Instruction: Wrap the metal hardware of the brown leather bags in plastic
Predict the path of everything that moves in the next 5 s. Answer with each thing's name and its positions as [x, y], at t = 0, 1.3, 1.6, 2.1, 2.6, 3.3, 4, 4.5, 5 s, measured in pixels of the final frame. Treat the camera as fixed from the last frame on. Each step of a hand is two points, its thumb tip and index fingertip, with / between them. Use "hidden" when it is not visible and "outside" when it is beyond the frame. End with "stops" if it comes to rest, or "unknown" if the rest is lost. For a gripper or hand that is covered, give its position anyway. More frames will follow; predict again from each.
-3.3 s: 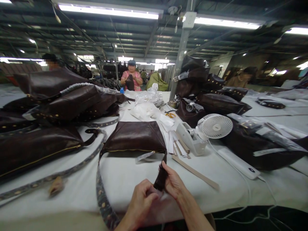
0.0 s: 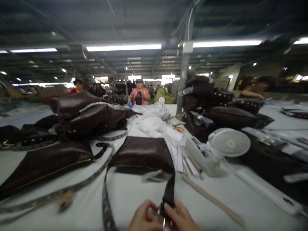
clear plastic sleeve: [154, 218] [158, 230] outside outside outside outside outside outside outside
left hand: [165, 227]/[159, 215] [164, 230]/outside [164, 226]/[163, 230] [164, 217]/[168, 224] [161, 205]/[165, 217] [165, 223]/[166, 223] [164, 223]/[167, 227] [164, 213]/[166, 221] [164, 211]/[164, 218]
right hand: [162, 202]/[161, 202] [163, 200]/[162, 204] [164, 199]/[162, 201] [166, 198]/[165, 197] [166, 194]/[164, 194] [164, 199]/[166, 194] [164, 196]/[168, 193] [163, 194]/[167, 191] [164, 193]/[167, 192]

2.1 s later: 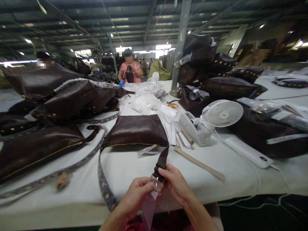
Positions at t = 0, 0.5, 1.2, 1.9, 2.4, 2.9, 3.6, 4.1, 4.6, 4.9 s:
clear plastic sleeve: [150, 204] [151, 202] [151, 199] [149, 199] [150, 197] [150, 197] [152, 193] [151, 191] [150, 188] [149, 188]
left hand: [157, 185]/[160, 188] [154, 176]/[158, 183] [157, 189]/[159, 187] [156, 189]/[160, 191] [156, 182]/[158, 186] [156, 180]/[157, 184] [158, 176]/[159, 177] [160, 170]/[161, 166] [158, 166]/[156, 156] [160, 170]/[158, 169]
right hand: [158, 169]/[158, 168] [158, 166]/[157, 165] [157, 170]/[159, 166] [156, 168]/[160, 164] [156, 167]/[159, 163] [156, 165]/[159, 164] [160, 162]/[158, 162] [160, 163]/[158, 162] [159, 162]/[157, 159] [159, 161]/[158, 162]

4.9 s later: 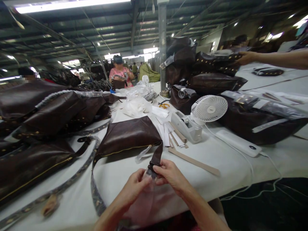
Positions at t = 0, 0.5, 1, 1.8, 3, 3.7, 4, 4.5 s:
brown leather bag with buckle strap: [129, 137] [128, 137] [130, 136] [131, 135] [129, 148] stops
clear plastic sleeve: [144, 199] [145, 202] [145, 201] [150, 195] [111, 200] [116, 198] [118, 194] [116, 199]
left hand: [153, 177]/[152, 176] [150, 171]/[154, 180] [154, 182]/[152, 180] [152, 170]/[152, 172] [120, 187]/[116, 193] [121, 197]/[122, 191] [125, 183]/[127, 184] [126, 181]/[125, 182]
right hand: [152, 168]/[152, 168] [151, 166]/[153, 168] [151, 165]/[153, 168] [153, 164]/[154, 167] [129, 185]/[126, 183] [132, 186]/[130, 187] [132, 184]/[128, 185] [133, 183]/[129, 183]

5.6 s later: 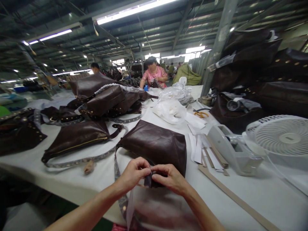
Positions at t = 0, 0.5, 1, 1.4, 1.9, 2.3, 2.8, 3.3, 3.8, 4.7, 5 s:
clear plastic sleeve: [135, 194] [138, 180] [148, 181] [151, 181] [141, 187] [138, 194] [138, 195] [138, 195] [137, 198] [140, 195] [154, 171]
left hand: [151, 172]/[149, 173] [130, 193]/[135, 182] [144, 178]/[149, 175] [151, 187]/[152, 183] [155, 185]/[152, 182] [158, 175]/[156, 182] [160, 176]/[157, 177] [160, 175]/[159, 174] [152, 181]/[151, 189] [161, 184]/[158, 175] [160, 175]/[162, 179]
right hand: [153, 177]/[147, 174] [158, 177]/[157, 175] [162, 178]/[162, 175] [159, 177]/[159, 175] [166, 182]/[163, 171] [168, 181]/[164, 176] [169, 180]/[163, 176] [168, 180]/[162, 177] [169, 180]/[164, 176] [165, 176]/[161, 175] [164, 173]/[164, 177]

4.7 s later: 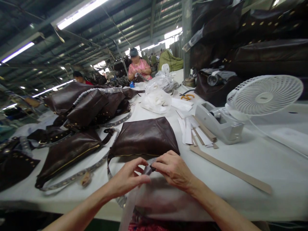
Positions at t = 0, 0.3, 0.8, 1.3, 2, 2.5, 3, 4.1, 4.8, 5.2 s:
clear plastic sleeve: [134, 194] [145, 166] [142, 174] [143, 173] [144, 170] [128, 184] [132, 195] [140, 192] stops
left hand: [151, 178]/[149, 169] [149, 169]/[152, 172] [148, 175]/[149, 180] [151, 175]/[149, 177] [148, 173]/[148, 176] [153, 169]/[157, 173] [150, 182]/[147, 186] [152, 181]/[153, 182] [153, 185]/[154, 185] [152, 177]/[157, 191]
right hand: [156, 169]/[153, 168] [156, 166]/[156, 170] [155, 169]/[157, 174] [155, 176]/[158, 177] [154, 175]/[156, 174] [157, 170]/[155, 172] [157, 181]/[153, 181] [154, 174]/[156, 178] [156, 177]/[157, 182] [156, 174]/[157, 179]

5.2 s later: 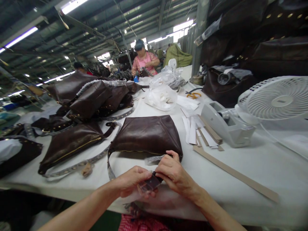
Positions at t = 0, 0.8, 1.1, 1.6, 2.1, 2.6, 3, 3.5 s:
brown leather bag with buckle strap: [147, 136] [145, 143] [144, 144] [143, 143] [142, 144] [141, 147] [138, 144] [137, 141]
clear plastic sleeve: [142, 189] [132, 189] [134, 191] [133, 191] [116, 193] [110, 207] [116, 196] [139, 193]
left hand: [153, 173]/[157, 188] [142, 184]/[138, 193] [140, 195]/[140, 194] [139, 191]/[142, 198] [143, 185]/[148, 188] [141, 180]/[147, 184] [143, 181]/[150, 184] [144, 179]/[148, 181]
right hand: [157, 171]/[158, 175] [152, 185]/[147, 177] [147, 187]/[147, 183] [146, 186]/[144, 185] [148, 181]/[144, 181] [149, 179]/[143, 181] [147, 174]/[147, 181] [150, 172]/[150, 178]

